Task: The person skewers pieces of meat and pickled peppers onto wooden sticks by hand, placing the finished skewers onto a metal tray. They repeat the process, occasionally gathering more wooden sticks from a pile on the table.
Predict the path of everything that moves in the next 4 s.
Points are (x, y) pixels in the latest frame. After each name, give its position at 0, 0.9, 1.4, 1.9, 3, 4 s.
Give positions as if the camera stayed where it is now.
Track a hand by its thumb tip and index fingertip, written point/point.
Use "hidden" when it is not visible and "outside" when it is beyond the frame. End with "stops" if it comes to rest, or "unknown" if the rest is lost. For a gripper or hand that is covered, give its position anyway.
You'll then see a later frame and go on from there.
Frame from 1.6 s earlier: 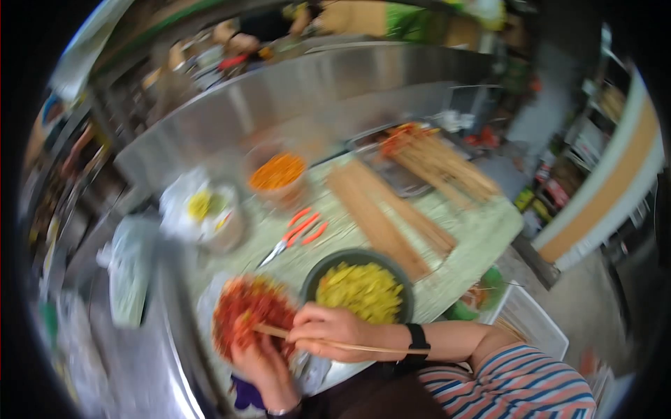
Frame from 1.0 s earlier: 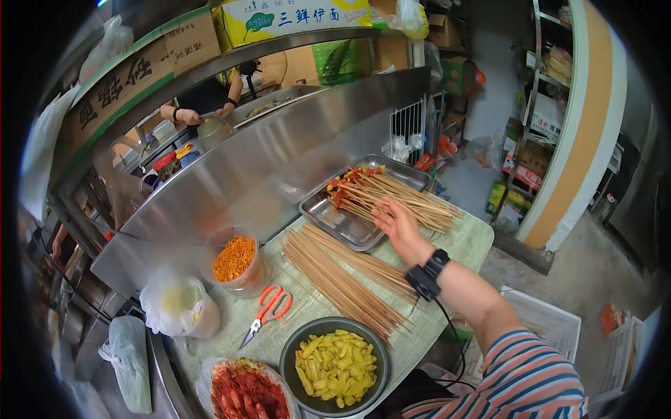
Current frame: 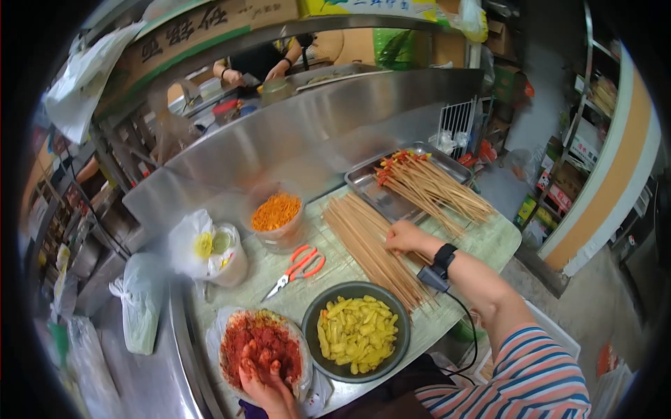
pair of wooden skewers: hidden (410, 297) (405, 314) (404, 313) (446, 291) (383, 315)
piece of red marinated meat: hidden hidden (277, 373) (278, 369) (274, 352) (285, 355)
yellow-green pickled pepper: hidden hidden hidden hidden (368, 336) (285, 348)
left hand: (247, 364)/(244, 348) (225, 367)/(222, 350) (284, 373)/(279, 366) (283, 370)/(278, 363) (276, 349)/(273, 338) (279, 350)/(286, 344)
right hand: (389, 244)/(393, 247) (382, 304)/(379, 315) (391, 303)/(382, 315) (389, 305)/(381, 317) (417, 294)/(410, 309) (354, 312)/(347, 326)

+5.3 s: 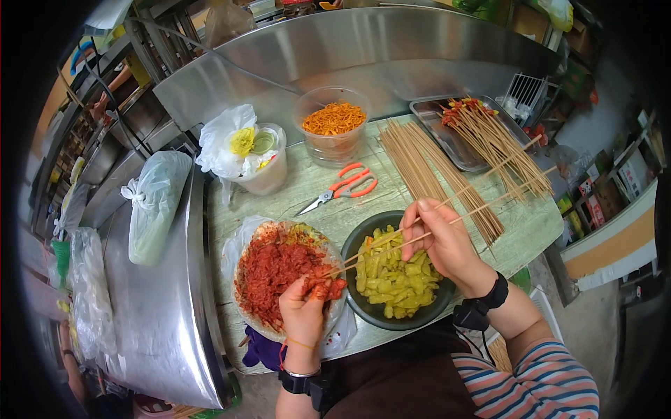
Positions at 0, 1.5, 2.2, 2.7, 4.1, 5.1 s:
pair of wooden skewers: (440, 217) (408, 256) (421, 347) (375, 308) hidden hidden
piece of red marinated meat: (323, 284) (297, 279) (297, 279) (280, 281) hidden hidden
yellow-green pickled pepper: (327, 274) (296, 269) (296, 267) (279, 268) hidden hidden
left hand: (326, 284)/(328, 272) (289, 283)/(288, 268) (293, 280)/(288, 267) (285, 283)/(277, 269) (274, 293)/(276, 268) (240, 296)/(236, 274)
right hand: (428, 201)/(411, 222) (417, 235)/(399, 252) (367, 327)/(359, 322) (361, 306)/(355, 301) (444, 192)/(451, 194) (526, 171)/(517, 170)

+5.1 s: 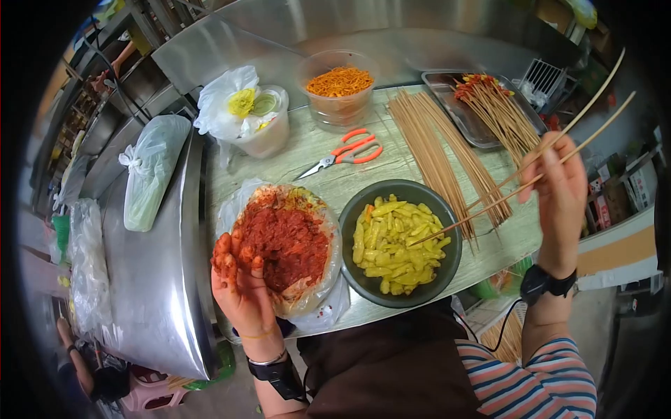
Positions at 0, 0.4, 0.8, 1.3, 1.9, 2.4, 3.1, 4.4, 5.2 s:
pair of wooden skewers: (533, 173) (476, 220) (502, 249) (563, 341) (563, 270) (550, 232) (509, 216) (442, 169) (452, 188)
piece of red marinated meat: hidden hidden (295, 253) (279, 250) (297, 240) (304, 242) (309, 251) (312, 247) (309, 246)
yellow-green pickled pepper: hidden hidden hidden hidden hidden hidden (372, 241) (317, 239) (313, 237)
left hand: (226, 261)/(225, 238) (286, 266)/(283, 257) (303, 258)/(295, 254) (279, 250)/(276, 238) (293, 243)/(293, 230) (296, 240)/(302, 229) (308, 248)/(313, 230) (314, 250)/(312, 232) (310, 248)/(307, 231)
right hand: (545, 149)/(535, 147) (428, 253)/(428, 249) (482, 230)/(470, 238) (577, 413)/(569, 384) (560, 285)/(522, 276) (495, 221)/(479, 233) (464, 202)/(443, 227) (390, 170)/(376, 199) (398, 181)/(380, 209)

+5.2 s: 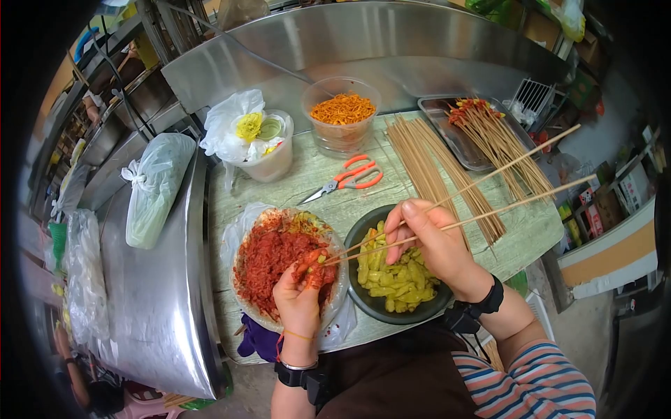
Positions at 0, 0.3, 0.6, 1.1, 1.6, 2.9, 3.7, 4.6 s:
pair of wooden skewers: (454, 211) (461, 217) (458, 214) (457, 258) (458, 279) (446, 274) (425, 241) (420, 336)
piece of red marinated meat: (318, 267) (316, 266) (314, 265) (310, 267) (312, 269) (306, 266) (302, 269) (292, 265)
yellow-green pickled pepper: (322, 259) (320, 258) (318, 256) (315, 257) (314, 258) (308, 257) (304, 261) (294, 256)
left hand: (319, 269)/(316, 253) (319, 271)/(314, 253) (314, 273)/(310, 253) (314, 273)/(308, 254) (311, 271)/(305, 256) (303, 266)/(299, 252) (298, 272)/(297, 254) (291, 267)/(285, 254)
right hand: (407, 206)/(390, 232) (394, 219)/(379, 242) (391, 217)/(378, 239) (393, 246)/(379, 263) (393, 266)/(380, 276) (379, 261)/(368, 269) (406, 227)/(387, 245) (351, 303)/(344, 299)

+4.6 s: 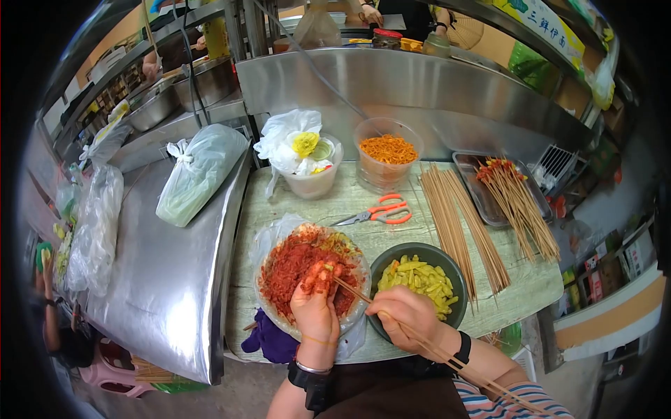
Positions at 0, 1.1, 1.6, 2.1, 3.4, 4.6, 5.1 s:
pair of wooden skewers: (432, 349) (412, 354) (406, 324) (525, 239) hidden hidden hidden
pair of wooden skewers: hidden hidden hidden hidden hidden (499, 280) (479, 294)
piece of red marinated meat: (325, 275) (315, 275) (312, 273) (491, 172) hidden hidden hidden
yellow-green pickled pepper: (328, 267) (322, 267) (319, 265) (487, 168) hidden hidden hidden
left hand: (324, 276)/(320, 264) (316, 273)/(316, 264) (311, 276)/(313, 265) (327, 278)/(318, 255) (323, 284)/(317, 267) (293, 283)/(291, 274) (328, 289)/(329, 279)
right hand: (379, 313)/(374, 309) (363, 317)/(360, 310) (370, 309)/(366, 301) (529, 227)/(519, 217) (471, 225)/(472, 229) (501, 264)/(483, 273) (476, 278)/(460, 283)

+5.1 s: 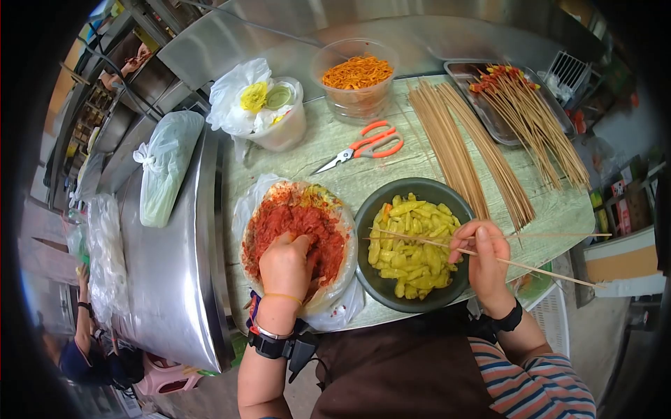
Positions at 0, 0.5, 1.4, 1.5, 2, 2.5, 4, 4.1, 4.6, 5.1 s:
pair of wooden skewers: (490, 248) (488, 250) (488, 249) (486, 250) (489, 249) (499, 250) (480, 261) (478, 264) (460, 201) (461, 172)
piece of red marinated meat: (300, 241) (271, 252) (253, 240) (258, 247) (275, 251) (284, 254) (321, 259) (326, 256) (328, 256) (327, 250)
yellow-green pickled pepper: hidden hidden hidden hidden hidden hidden (328, 252) (327, 248) (337, 247) (338, 239)
left hand: (309, 255)/(308, 244) (281, 256)/(273, 251) (268, 243)/(267, 239) (262, 245)/(264, 241) (268, 247)/(277, 239) (290, 250)/(294, 241) (308, 253)/(327, 241) (321, 255)/(327, 239) (325, 256)/(326, 245) (326, 254)/(323, 234)
right hand: (485, 228)/(465, 233) (480, 231)/(462, 238) (478, 232)/(460, 238) (476, 233)/(459, 240) (478, 232)/(460, 238) (488, 228)/(467, 234) (451, 246)/(427, 254) (445, 249)/(421, 253) (458, 180)/(430, 201) (431, 164)/(416, 190)

